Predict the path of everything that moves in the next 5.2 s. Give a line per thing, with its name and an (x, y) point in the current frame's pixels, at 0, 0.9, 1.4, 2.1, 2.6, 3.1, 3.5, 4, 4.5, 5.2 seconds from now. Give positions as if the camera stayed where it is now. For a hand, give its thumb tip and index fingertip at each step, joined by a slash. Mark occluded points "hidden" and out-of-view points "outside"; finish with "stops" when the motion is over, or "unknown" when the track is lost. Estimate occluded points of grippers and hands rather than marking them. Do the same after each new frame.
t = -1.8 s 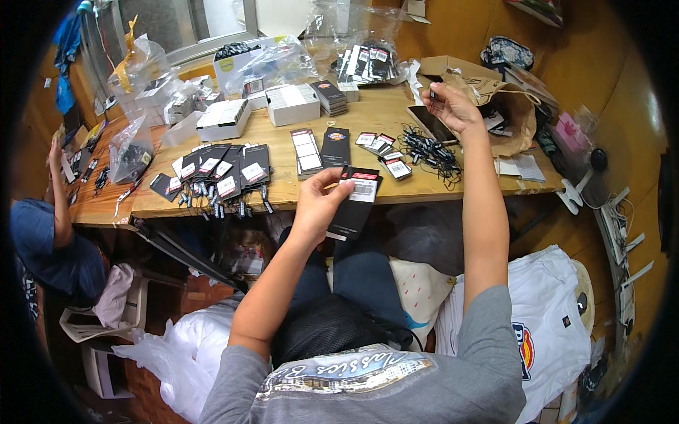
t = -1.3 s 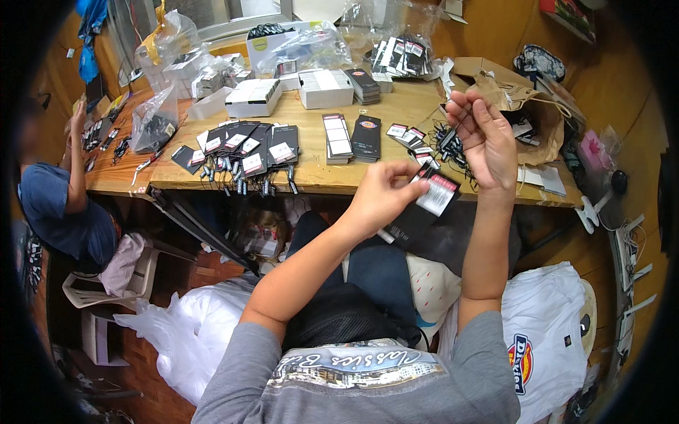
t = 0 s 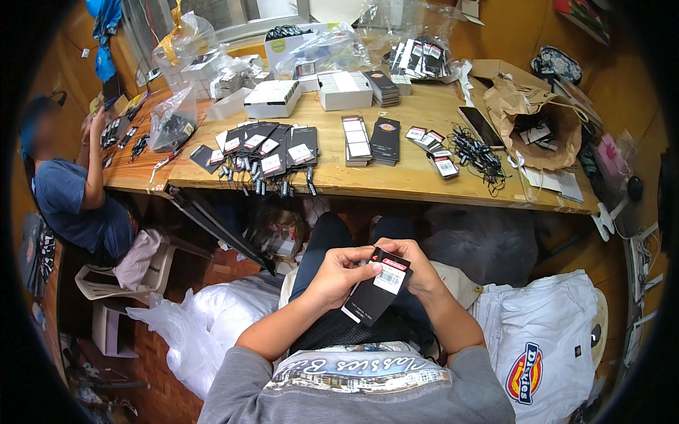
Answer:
black hang tag set with barcode label: (378, 286) (365, 254) (364, 228) (372, 236) (380, 238) (382, 240) (392, 236) (383, 236) (379, 244) (368, 248)
black string with plastic seal: hidden (399, 223) hidden hidden hidden hidden (393, 268) (388, 265) (386, 258) (383, 248)
left hand: (380, 268)/(386, 257) (355, 234)/(357, 231) (366, 227)/(359, 211) (369, 239)/(375, 227) (374, 253)/(384, 232) (374, 253)/(379, 231) (371, 256)/(390, 237) (367, 243)/(371, 233) (372, 248)/(373, 242) (351, 231)/(346, 231)
right hand: (375, 271)/(367, 252) (441, 201)/(439, 200) (395, 230)/(393, 222) (391, 234)/(394, 234) (402, 229)/(403, 228) (392, 246)/(395, 242) (393, 246)/(397, 247) (386, 244)/(392, 243) (382, 252)/(388, 249) (394, 252)/(394, 246)

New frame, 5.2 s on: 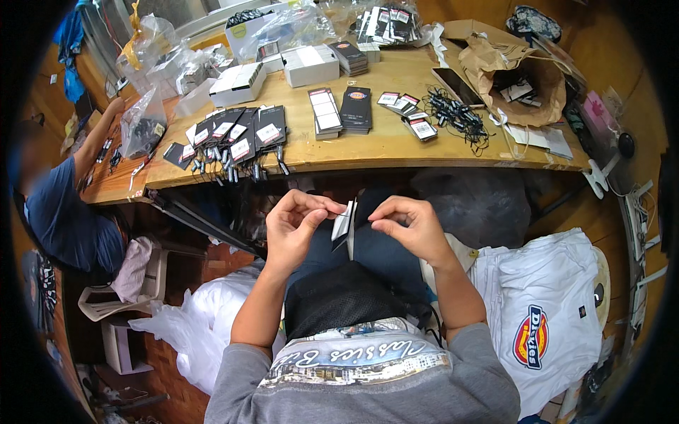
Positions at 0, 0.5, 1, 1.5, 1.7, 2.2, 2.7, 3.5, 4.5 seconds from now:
black hang tag set with barcode label: (345, 223) (336, 235) (342, 252) (340, 247) (337, 256) (284, 283) (179, 149) stops
black hang tag set with barcode label: hidden hidden hidden hidden hidden (346, 108) (346, 108) (355, 100) (331, 104)
black string with plastic seal: (363, 222) (384, 214) (379, 218) (375, 226) (371, 231) (333, 238) hidden hidden hidden
left hand: (325, 207)/(320, 208) (341, 206)/(348, 198) (366, 220)/(354, 201) (370, 229)/(356, 194) (371, 236)/(360, 195) (301, 265)/(306, 252) (175, 165)/(176, 159) (320, 102)/(308, 83) (326, 70)/(326, 71)
right hand: (375, 225)/(375, 217) (395, 210)/(393, 207) (388, 218)/(388, 209) (383, 226)/(384, 219) (377, 229)/(378, 224) (339, 239)/(336, 228) (231, 189)/(230, 186) (358, 93)/(368, 81) (390, 97)/(402, 90)

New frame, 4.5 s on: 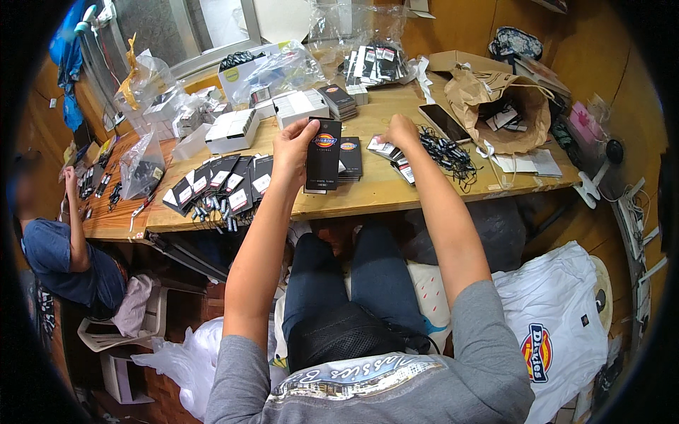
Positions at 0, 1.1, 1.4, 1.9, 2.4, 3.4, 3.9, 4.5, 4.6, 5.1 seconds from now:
black hang tag set with barcode label: (323, 155) (347, 202) (365, 198) (389, 179) (348, 245) (347, 259) (335, 243) (352, 245) (350, 245) (348, 249)
black string with plastic seal: hidden (427, 107) (430, 90) (404, 119) (384, 192) hidden hidden (371, 260) hidden hidden
left hand: (317, 120)/(317, 120) (338, 174)/(335, 172) (359, 169)/(358, 166) (400, 149)/(402, 143) (357, 228)/(362, 216) (343, 240)/(342, 228) (344, 246)/(335, 230) (344, 259)/(354, 232) (340, 263)/(346, 228) (332, 262)/(343, 241)
right hand: (379, 139)/(391, 131) (431, 91)/(430, 94) (435, 72)/(435, 76) (411, 103)/(411, 105) (430, 174)/(430, 170) (359, 240)/(351, 233) (359, 240)/(362, 239) (362, 235)/(365, 236) (365, 234)/(368, 237) (358, 249)/(365, 248)

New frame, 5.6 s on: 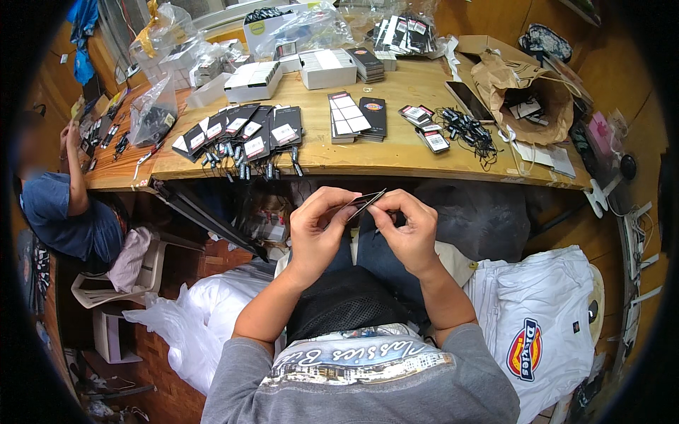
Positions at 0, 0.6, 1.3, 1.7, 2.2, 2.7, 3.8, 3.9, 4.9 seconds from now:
black hang tag set with barcode label: (364, 205) (349, 228) (341, 216) (347, 248) (356, 238) (349, 259) (201, 138) (214, 132) (197, 135)
black hang tag set with barcode label: (372, 116) (372, 116) (372, 116) (372, 116) (372, 116) (372, 116) (372, 116) (372, 116) (385, 85)
left hand: (350, 209)/(356, 195) (355, 215)/(359, 204) (310, 192)/(309, 195) (354, 206)/(362, 200) (362, 214)/(355, 198) (367, 217)/(360, 194) (204, 142)/(203, 137) (205, 136)/(213, 128) (343, 85)/(335, 66)
right hand: (373, 209)/(381, 208) (366, 219)/(372, 214) (396, 213)/(393, 210) (390, 205)/(386, 202) (386, 207)/(384, 204) (385, 212)/(384, 209) (287, 204)/(283, 200) (301, 171)/(297, 163) (387, 69)/(390, 63)

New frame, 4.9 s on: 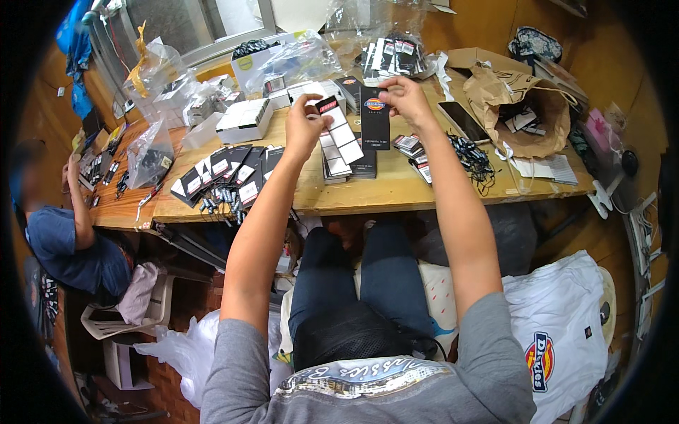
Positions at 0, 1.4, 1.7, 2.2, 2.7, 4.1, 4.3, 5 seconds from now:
black hang tag set with barcode label: (375, 118) (394, 157) (378, 169) (389, 179) (446, 156) (360, 251) (349, 247) (352, 248)
black string with plastic seal: hidden hidden (445, 132) (455, 101) (452, 89) hidden hidden hidden
left hand: (332, 120)/(323, 101) (379, 132)/(369, 133) (362, 145)/(354, 143) (375, 154)/(370, 149) (443, 134)/(441, 121) (344, 239)/(338, 232) (351, 240)/(339, 224) (352, 251)/(353, 232)
right hand: (376, 100)/(378, 92) (441, 126)/(441, 123) (444, 120)/(447, 120) (465, 73)/(460, 73) (465, 67)/(455, 63) (386, 237)/(382, 228) (374, 244)/(374, 238) (372, 241)/(377, 239)

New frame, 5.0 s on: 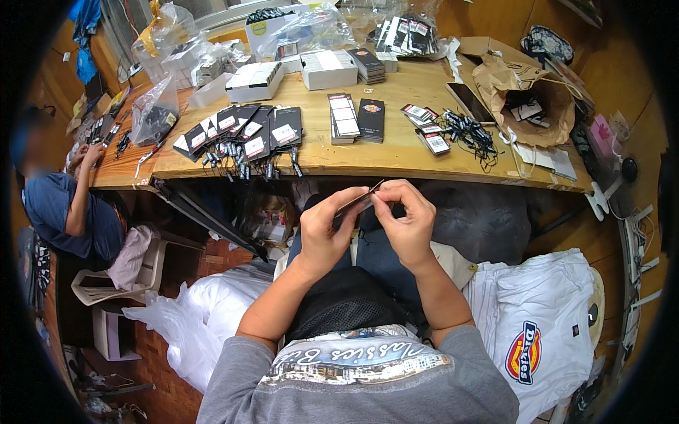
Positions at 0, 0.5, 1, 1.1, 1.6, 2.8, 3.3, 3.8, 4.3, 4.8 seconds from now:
black hang tag set with barcode label: (358, 202) (362, 200) (373, 203) (371, 208) (371, 208) (351, 242) (339, 208) (332, 246) (344, 248) (355, 251)
black string with plastic seal: hidden hidden hidden hidden hidden (365, 243) (373, 217) (381, 218) (374, 220) (373, 229)
left hand: (357, 207)/(360, 186) (355, 214)/(356, 189) (356, 220)/(371, 196) (353, 210)/(365, 190) (357, 214)/(369, 200) (361, 224)/(357, 221) (313, 191)/(313, 195) (344, 207)/(352, 202) unknown
right hand: (377, 199)/(382, 197) (381, 204)/(388, 202) (382, 204)/(391, 200) (384, 205)/(392, 201) (377, 210)/(386, 207) (365, 227)/(371, 223) (381, 221)/(376, 215) (388, 219)/(382, 210) (384, 218)/(376, 209) (380, 228)/(384, 225)

